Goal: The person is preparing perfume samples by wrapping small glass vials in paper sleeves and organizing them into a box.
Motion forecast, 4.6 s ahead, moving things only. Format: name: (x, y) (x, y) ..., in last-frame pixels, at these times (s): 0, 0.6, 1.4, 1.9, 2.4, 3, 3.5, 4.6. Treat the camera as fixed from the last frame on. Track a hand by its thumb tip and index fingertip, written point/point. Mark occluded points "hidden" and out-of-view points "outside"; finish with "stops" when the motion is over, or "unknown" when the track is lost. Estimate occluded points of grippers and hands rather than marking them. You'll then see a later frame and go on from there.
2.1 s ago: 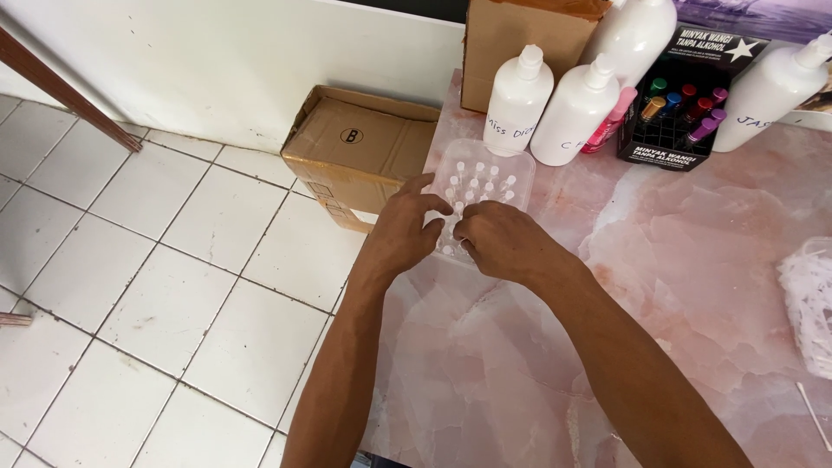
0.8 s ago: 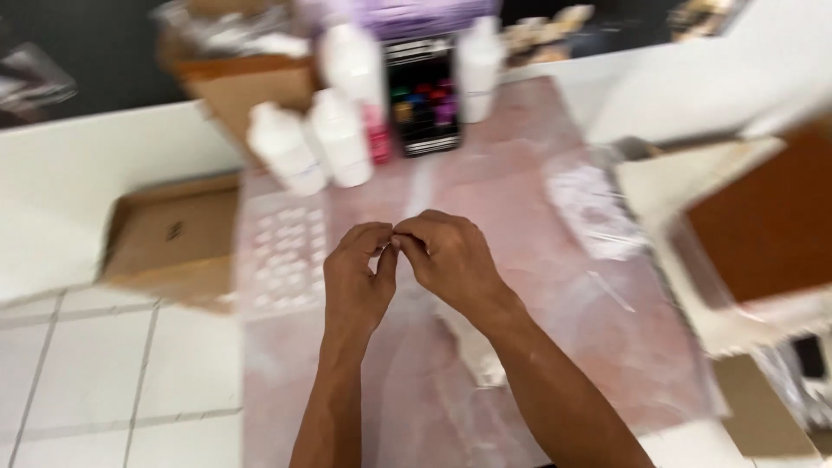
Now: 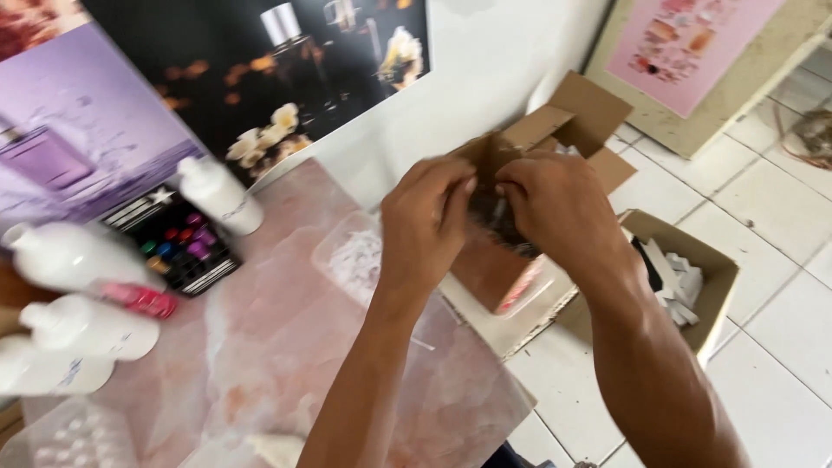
small clear glass vial: hidden hidden hidden hidden hidden (465, 150) (450, 173) (270, 351)
left hand: (468, 175)/(475, 170) (455, 215)/(453, 208) (448, 212)/(450, 201) (445, 210)/(448, 202) (456, 177)/(461, 168) (465, 151)/(479, 139) (455, 180)/(458, 161) (300, 339)/(273, 321)
right hand: (505, 187)/(504, 189) (481, 229)/(484, 237) (468, 221)/(478, 237) (475, 234)/(482, 241) (497, 212)/(509, 216) (481, 209)/(490, 193) (472, 166)/(458, 160) (275, 336)/(259, 343)

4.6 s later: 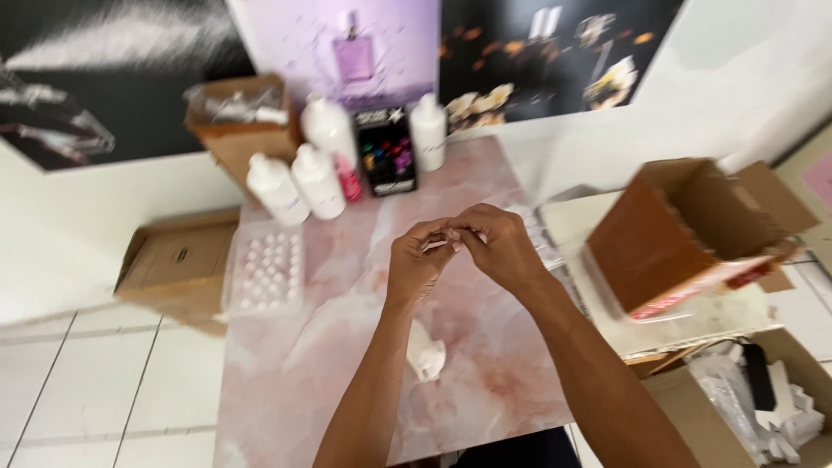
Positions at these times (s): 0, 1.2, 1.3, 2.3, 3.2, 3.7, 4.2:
white cloth: (425, 352) (420, 352) (411, 333) (398, 298) (413, 256) (396, 265) (403, 279)
small clear glass vial: (445, 239) (375, 269) (372, 270) (371, 272) (388, 268) hidden hidden
left hand: (465, 245)/(455, 220) (382, 271)/(379, 259) (374, 269)/(379, 263) (383, 266)/(381, 267) (391, 270)/(387, 252) (391, 267)/(388, 262) (392, 269)/(391, 269)
right hand: (458, 229)/(448, 226) (397, 330)/(407, 322) (395, 302)/(392, 301) (411, 265)/(409, 249) (416, 253)/(418, 254) (397, 268)/(397, 260) (399, 269)/(396, 267)

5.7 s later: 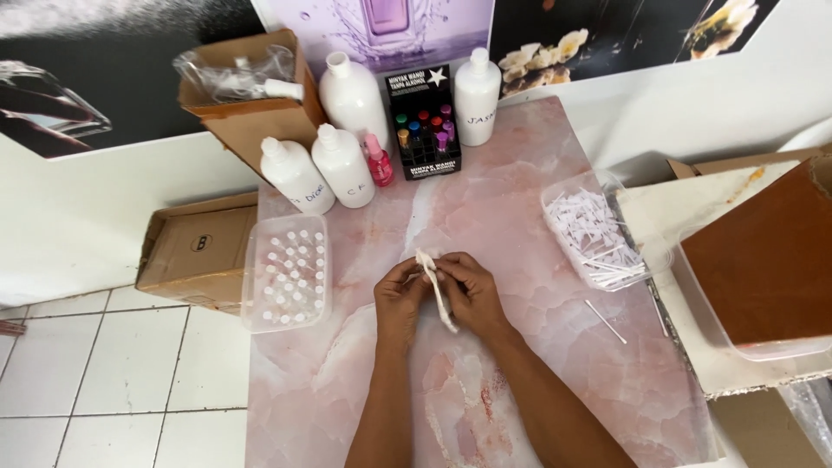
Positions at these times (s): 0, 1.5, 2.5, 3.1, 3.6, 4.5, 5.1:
white cloth: (435, 289) (442, 343) (448, 330) (453, 329) (461, 332) (461, 329) (463, 336)
left hand: (434, 274)/(425, 257) (425, 292)/(421, 285) (433, 290)/(439, 294) (433, 290)/(442, 304) (441, 305)/(447, 303) (435, 296)/(443, 311) (447, 309)/(454, 303)
right hand: (436, 274)/(426, 266) (425, 310)/(424, 299) (448, 303)/(437, 295) (444, 313)/(439, 298) (462, 298)/(449, 284) (463, 311)/(457, 301) (453, 319)/(458, 304)

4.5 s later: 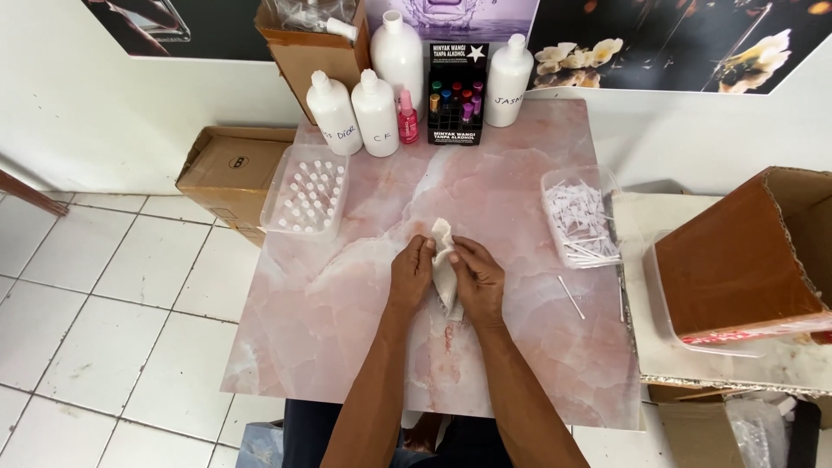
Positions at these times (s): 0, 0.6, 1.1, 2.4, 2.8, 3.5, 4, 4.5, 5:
white cloth: (445, 269) (446, 280) (445, 281) (446, 278) (441, 277) (442, 283) (450, 283) (449, 287) (447, 260)
left hand: (430, 238)/(434, 256) (437, 252)/(445, 249) (436, 254)/(442, 249) (433, 253)/(438, 248) (433, 253)/(439, 247) (435, 253)/(441, 251) (434, 251)/(439, 250) (435, 251)/(440, 252) (425, 256)/(437, 252)

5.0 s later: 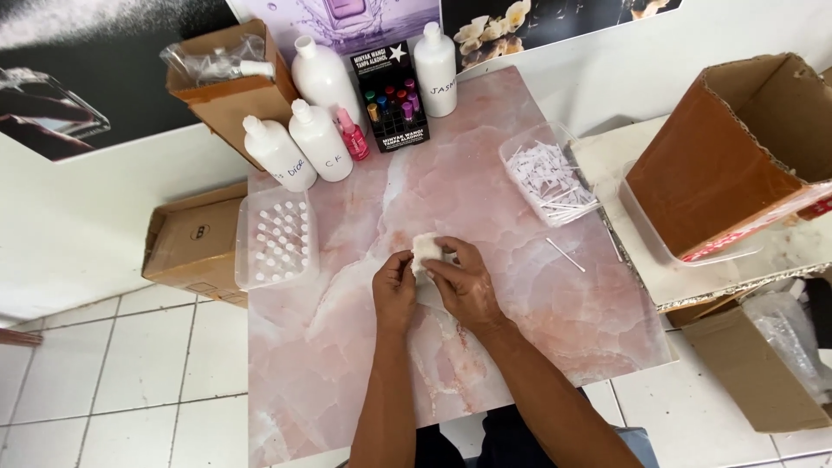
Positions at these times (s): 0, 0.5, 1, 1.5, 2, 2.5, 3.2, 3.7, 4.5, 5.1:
white cloth: (426, 259) (424, 287) (423, 289) (434, 282) (427, 274) (430, 280) (433, 284) (439, 204) (439, 230) (430, 241)
left hand: (405, 262)/(416, 255) (405, 261)/(421, 263) (406, 252)/(415, 283) (414, 247)/(424, 245) (414, 254)/(420, 244) (425, 255)/(419, 239) (407, 251)/(405, 241) (403, 245)/(403, 238) (417, 254)/(415, 246) (404, 245)/(413, 245)
right hand: (429, 269)/(422, 261) (423, 274)/(414, 257) (420, 275)/(414, 255) (430, 252)/(423, 245) (433, 255)/(426, 235) (427, 259)/(425, 252) (429, 257)/(434, 258) (431, 225)/(429, 226) (451, 229)/(452, 231) (418, 256)/(412, 248)

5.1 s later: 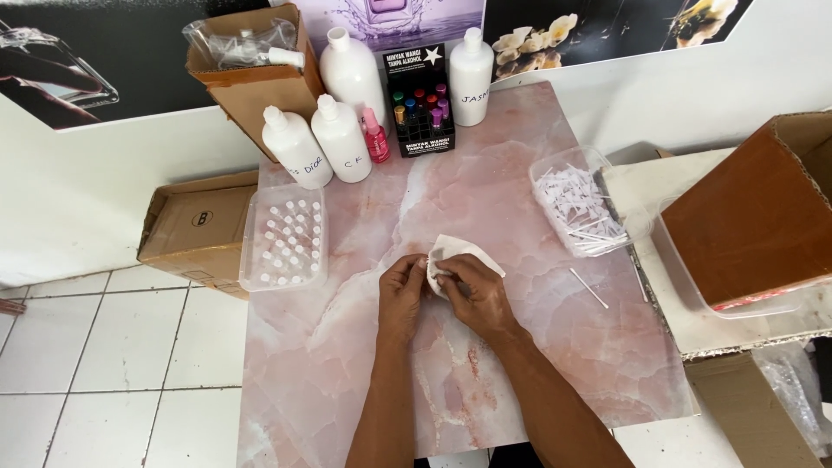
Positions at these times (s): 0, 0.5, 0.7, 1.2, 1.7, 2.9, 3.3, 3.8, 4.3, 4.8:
white cloth: (454, 260) (448, 273) (446, 271) (453, 282) (455, 271) (451, 291) (442, 291) (449, 288) (449, 287) (452, 280)
left hand: (423, 259)/(432, 259) (441, 272)/(436, 251) (433, 271)/(418, 245) (439, 269)/(432, 255) (423, 263)/(413, 253) (425, 270)/(429, 268) (434, 270)/(432, 269) (438, 269)/(430, 254) (436, 265)/(441, 254) (439, 269)/(437, 260)
right hand: (440, 275)/(434, 265) (441, 269)/(441, 260) (444, 270)/(448, 264) (452, 267)/(449, 267) (462, 258)/(462, 255) (436, 288)/(439, 274) (435, 286)/(435, 267) (445, 271)/(444, 264) (441, 272)/(441, 264) (447, 263)/(446, 261)

